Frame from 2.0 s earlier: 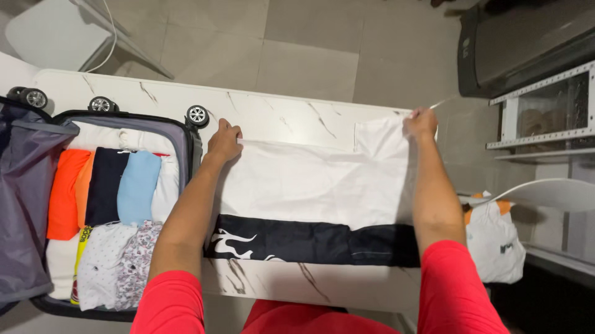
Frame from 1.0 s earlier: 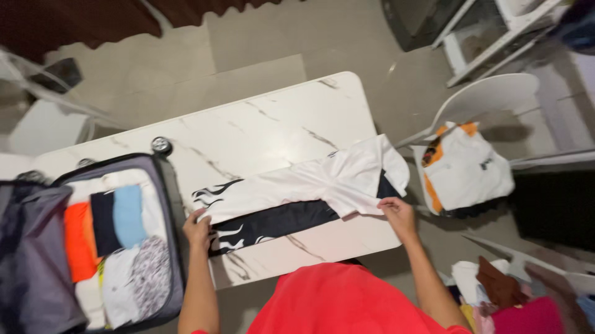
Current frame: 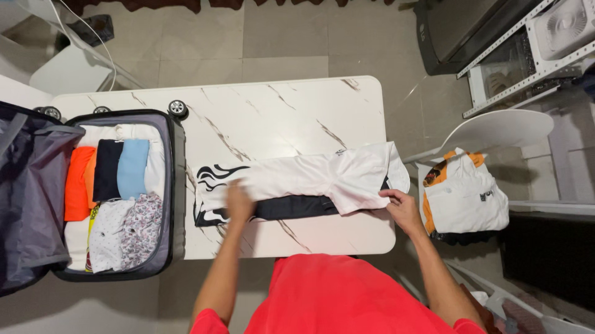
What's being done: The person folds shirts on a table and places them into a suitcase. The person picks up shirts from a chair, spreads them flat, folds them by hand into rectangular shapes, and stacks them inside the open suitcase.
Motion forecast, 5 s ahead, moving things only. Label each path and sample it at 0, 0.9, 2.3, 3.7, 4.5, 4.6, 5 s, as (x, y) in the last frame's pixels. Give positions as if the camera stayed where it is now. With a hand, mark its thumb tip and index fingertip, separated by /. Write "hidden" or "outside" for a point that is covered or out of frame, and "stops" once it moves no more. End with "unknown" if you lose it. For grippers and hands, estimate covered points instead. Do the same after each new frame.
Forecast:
black and white flame-print shirt: (299, 187) (310, 186) (289, 184) (311, 195) (317, 192) stops
left hand: (253, 192)/(245, 179) (336, 191)/(337, 189) (209, 202)/(202, 196) (315, 179)/(309, 169) (333, 163)/(337, 160) (330, 164)/(334, 162) (336, 174)/(336, 167)
right hand: (388, 204)/(380, 194) (387, 185)/(388, 180) (212, 191)/(223, 180) (345, 184)/(351, 179) (353, 162)/(339, 156) (355, 162)/(343, 161) (355, 158)/(353, 155)

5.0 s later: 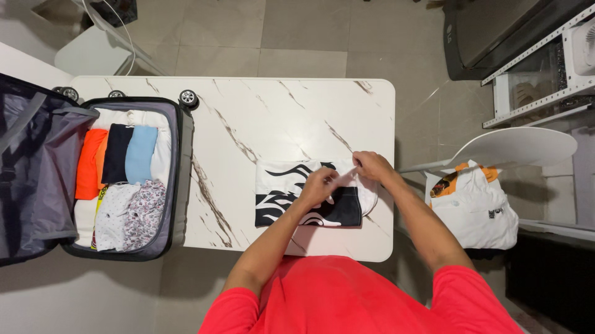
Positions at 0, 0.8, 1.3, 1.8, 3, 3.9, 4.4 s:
black and white flame-print shirt: (314, 197) (306, 195) (289, 197) (282, 185) stops
left hand: (336, 182)/(337, 175) (264, 171)/(261, 164) (237, 190)/(230, 183) (246, 228)/(243, 227) (266, 197)/(268, 193) (272, 200)/(277, 195) (265, 186)/(261, 180)
right hand: (359, 167)/(357, 163) (348, 176)/(357, 174) (303, 200)/(315, 184) (260, 245)/(262, 210) (308, 204)/(312, 203) (292, 211)/(291, 196) (303, 192)/(307, 187)

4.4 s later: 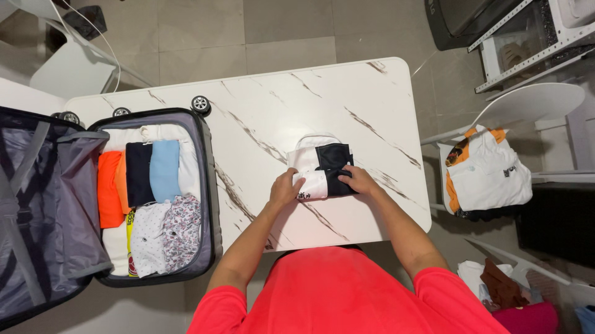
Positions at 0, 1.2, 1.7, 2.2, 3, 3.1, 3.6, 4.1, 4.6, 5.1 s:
black and white flame-print shirt: (321, 173) (320, 176) (305, 171) (263, 229) (56, 307) (54, 309) (44, 305) (16, 314) (25, 295) (44, 309)
left hand: (303, 179)/(296, 174) (303, 188)/(297, 192) (292, 173)/(277, 161) (276, 201)/(269, 192) (140, 257)/(132, 259) (142, 258)/(133, 261) (139, 269)/(131, 261) (124, 287)/(105, 274) (118, 270)/(113, 264) (55, 297)/(53, 289)
right hand: (340, 178)/(342, 173) (341, 187)/(334, 178) (323, 162)/(330, 151) (303, 177)/(306, 170) (128, 246)/(115, 227) (142, 258)/(122, 234) (146, 267)/(112, 233) (138, 270)/(118, 240) (144, 256)/(117, 236) (124, 265)/(114, 233)

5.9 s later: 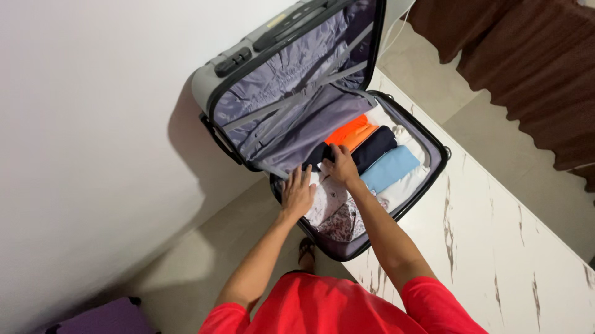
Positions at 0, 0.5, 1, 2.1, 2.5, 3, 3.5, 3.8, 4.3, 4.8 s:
black and white flame-print shirt: (314, 167) (310, 170) (300, 157) hidden hidden (309, 154) stops
white T-shirt with skull print: hidden hidden outside outside outside outside outside (437, 326) (443, 323) (451, 328)
left hand: (315, 185)/(309, 166) (320, 154)/(323, 145) (317, 156)/(320, 136) outside outside outside outside outside/(414, 322) (448, 299)/(450, 278) (433, 279)/(425, 274)
right hand: (327, 160)/(332, 144) (316, 175)/(317, 158) (348, 213)/(347, 206) outside outside outside outside outside (447, 301)/(453, 299) outside

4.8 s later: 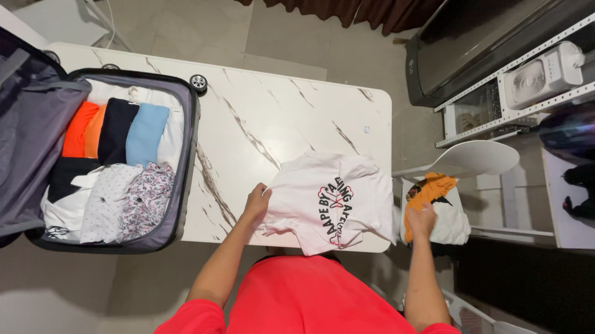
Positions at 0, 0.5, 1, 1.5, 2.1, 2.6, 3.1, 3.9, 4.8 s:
white T-shirt with skull print: (325, 202) (314, 201) (335, 107) (302, 130) (313, 148) (298, 169) (294, 171) (302, 178) (303, 185)
left hand: (270, 189)/(266, 190) (264, 183)/(260, 179) (203, 69)/(209, 55) (95, 8)/(91, 9) (342, 51)/(343, 31) (222, 210)/(200, 193) (213, 214)/(203, 213) (211, 225)/(214, 224) (215, 250)/(213, 237)
right hand: (407, 206)/(421, 200) (362, 170)/(368, 161) (493, 99)/(505, 94) (510, 171)/(524, 172) (411, 182)/(408, 177) (355, 230)/(357, 230) (368, 236)/(371, 236) (386, 258)/(382, 257) (410, 259)/(416, 244)

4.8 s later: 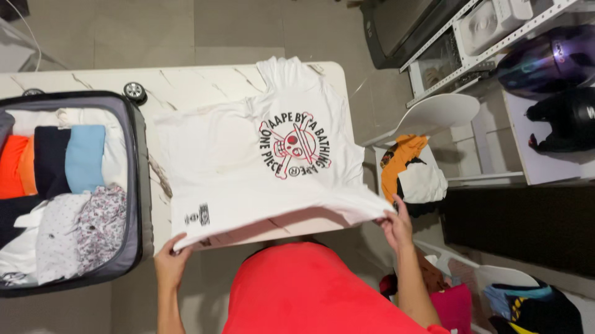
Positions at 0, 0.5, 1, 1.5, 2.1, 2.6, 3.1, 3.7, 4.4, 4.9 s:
white T-shirt with skull print: (270, 162) (269, 162) (257, 148) (266, 149) (262, 147) (266, 148) (263, 145) (267, 140) (272, 142) (268, 148)
left hand: (191, 248)/(185, 235) (184, 234)/(180, 227) (178, 198)/(164, 183) (192, 210)/(187, 196) (174, 215)/(172, 210) (178, 211)/(173, 195) (187, 219)/(170, 194) (307, 133)/(298, 119) (308, 169)/(310, 163) (290, 164)/(291, 152)
right hand: (386, 211)/(391, 196) (393, 185)/(392, 175) (351, 146)/(355, 143) (359, 160)/(363, 150) (359, 157)/(358, 153) (355, 159)/(356, 156) (356, 144)/(358, 135) (319, 108)/(320, 102) (348, 155)/(345, 153) (337, 150)/(334, 136)

